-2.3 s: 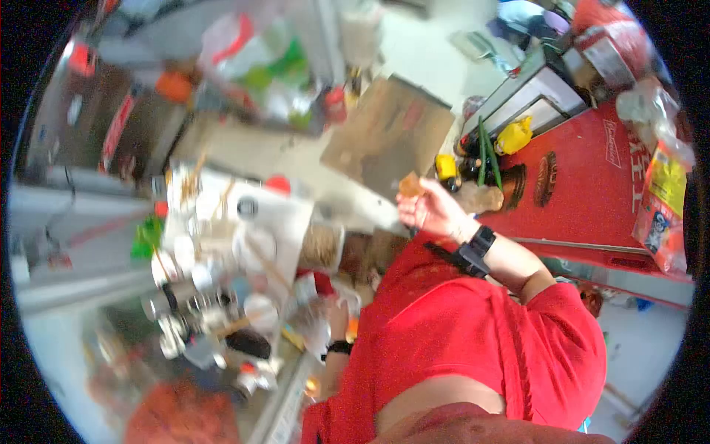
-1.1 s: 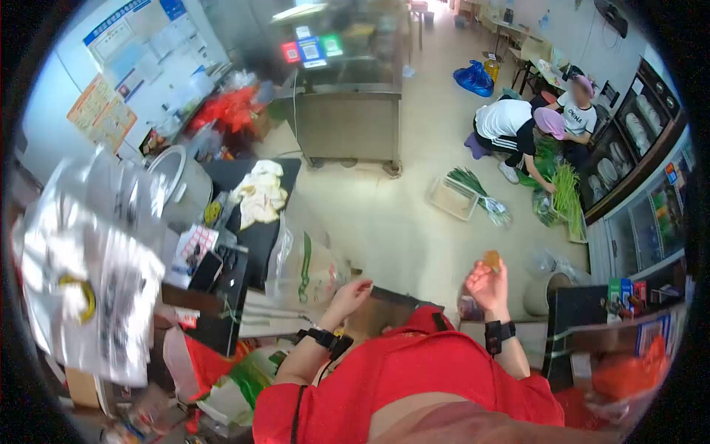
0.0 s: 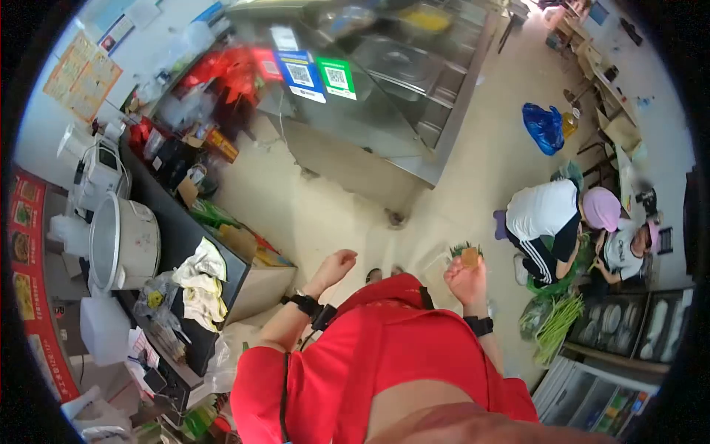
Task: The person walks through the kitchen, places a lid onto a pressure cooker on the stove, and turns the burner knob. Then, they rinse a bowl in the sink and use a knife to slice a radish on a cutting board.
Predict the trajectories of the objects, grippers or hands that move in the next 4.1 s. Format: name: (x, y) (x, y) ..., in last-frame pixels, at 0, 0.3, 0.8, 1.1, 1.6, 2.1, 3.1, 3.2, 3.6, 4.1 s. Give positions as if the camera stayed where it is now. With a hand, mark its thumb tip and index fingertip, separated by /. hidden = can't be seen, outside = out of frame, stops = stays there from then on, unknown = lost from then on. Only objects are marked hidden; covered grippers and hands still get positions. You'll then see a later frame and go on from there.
small brown food block: (469, 256) (396, 211) (290, 159) (239, 117) (234, 76) (243, 43) outside outside outside outside
left hand: (352, 261)/(353, 256) (360, 228)/(354, 216) (265, 182)/(263, 178) (203, 164)/(208, 163) (180, 112)/(183, 112) (191, 79)/(192, 79) (233, 20)/(234, 21) (232, 24)/(233, 24) (233, 21)/(235, 23) (231, 27)/(231, 27)
right hand: (481, 256)/(466, 253) (402, 205)/(391, 214) (294, 149)/(287, 162) (244, 109)/(236, 120) (240, 73)/(230, 76) (248, 40)/(243, 43) outside outside outside outside

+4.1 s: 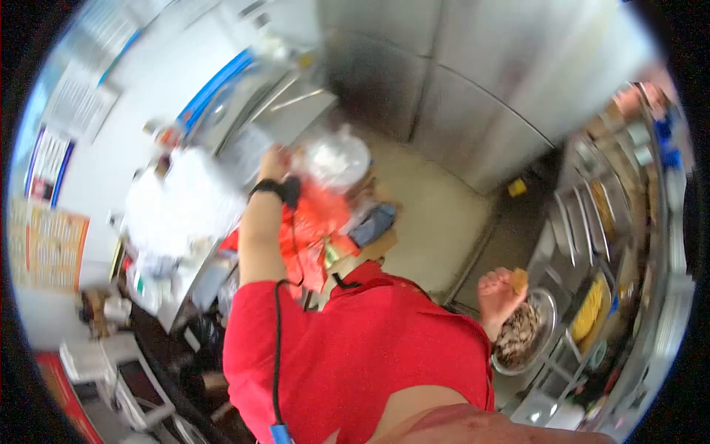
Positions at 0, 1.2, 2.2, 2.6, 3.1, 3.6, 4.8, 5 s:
small brown food block: (518, 280) (495, 221) (508, 275) (514, 392) outside outside outside outside
rectangular steel pan lid: (227, 105) (238, 104) (289, 61) (529, 219) (575, 348) (592, 313) (578, 309) (589, 328)
left hand: (281, 152)/(282, 147) (230, 149)/(219, 143) (270, 91)/(271, 98) (480, 195)/(481, 198) (571, 318)/(564, 318) (590, 291)/(583, 298) (582, 291)/(585, 284) (581, 319)/(589, 317)
right hand: (527, 283)/(513, 276) (503, 225)/(494, 217) (516, 285)/(506, 269) (513, 401)/(516, 389) outside outside outside outside

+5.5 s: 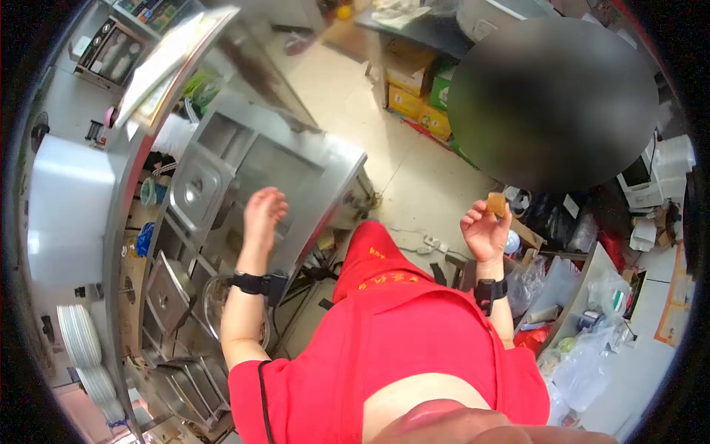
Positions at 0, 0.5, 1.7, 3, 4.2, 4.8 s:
small brown food block: (496, 204) (505, 100) outside outside outside outside
left hand: (270, 195)/(273, 191) (373, 123)/(376, 124) (262, 44)/(263, 46) outside outside outside
right hand: (508, 204)/(493, 202) (516, 101)/(502, 99) outside outside outside outside

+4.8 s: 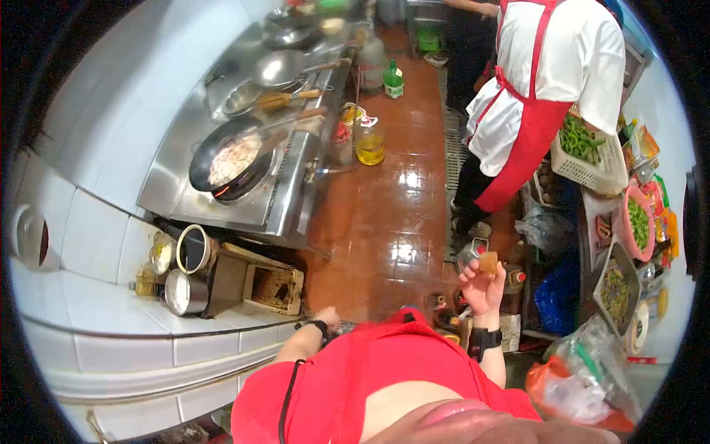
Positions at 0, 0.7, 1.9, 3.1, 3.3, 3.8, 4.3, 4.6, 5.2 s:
small brown food block: (487, 263) (452, 71) (428, 8) outside outside outside outside hidden hidden
left hand: (339, 318)/(335, 319) (408, 128)/(408, 131) (402, 21)/(403, 22) outside outside outside stops
right hand: (502, 263)/(484, 258) (461, 68)/(449, 71) (432, 6)/(428, 8) outside outside outside outside outside outside

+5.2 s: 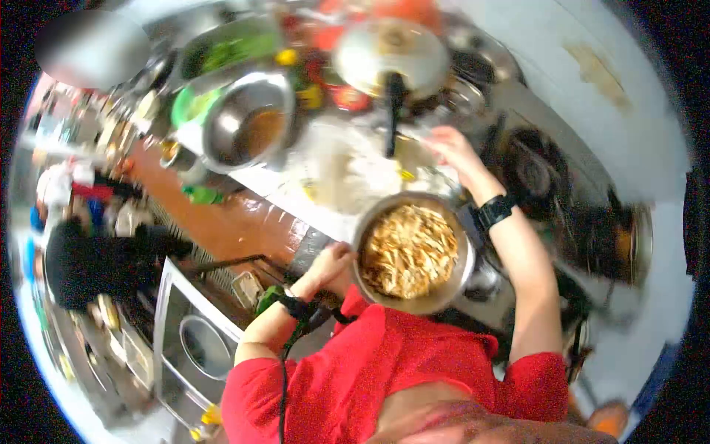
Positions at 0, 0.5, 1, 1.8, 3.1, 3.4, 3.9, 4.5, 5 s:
pressure cooker lid with long black handle: (390, 58) (397, 56) (596, 129) (652, 253) (646, 247) (641, 260) stops
steel pressure cooker with red-ringed knob: (565, 343) (565, 343) (565, 343) (565, 343) (565, 343) (565, 343) (565, 343) (566, 341) (550, 336)
left hand: (353, 254)/(351, 251) (355, 256)/(351, 251) (372, 226)/(369, 210) (611, 194)/(609, 175) (612, 196)/(610, 189) (622, 217)/(619, 194) (615, 196)/(615, 173) (577, 303)/(573, 295) (545, 313)/(544, 310)
right hand: (426, 143)/(432, 134) (387, 120)/(392, 122) (571, 232)/(571, 237) (630, 246)/(630, 249) (632, 208)/(617, 213) (635, 221)/(614, 218) (549, 345)/(543, 346) (568, 395)/(566, 390) (573, 381)/(569, 373)

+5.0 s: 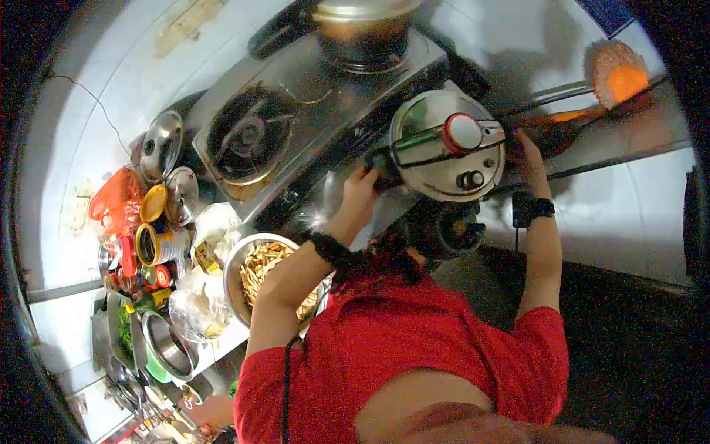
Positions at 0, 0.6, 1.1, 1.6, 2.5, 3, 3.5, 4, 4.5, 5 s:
steel pressure cooker with red-ringed knob: (448, 144) (398, 181) stops
black stove burner knob: hidden (432, 93) (421, 85) (418, 83) hidden hidden hidden hidden hidden (425, 84)
left hand: (378, 170)/(382, 165) (333, 233)/(328, 225) (333, 246)/(329, 240) (339, 250)/(335, 242) (352, 293)/(351, 287) (359, 288)/(357, 282) (355, 295)/(352, 289) (355, 298)/(352, 294) (350, 292)/(347, 287) (351, 302)/(350, 296)
right hand: (520, 130)/(510, 130) (433, 99)/(437, 96) (419, 91)/(428, 89) (423, 87)/(422, 86) (467, 179)/(468, 178) (449, 230)/(452, 220) (459, 221)/(454, 213) (471, 203)/(473, 198) (470, 193)/(472, 190) (420, 90)/(428, 86)

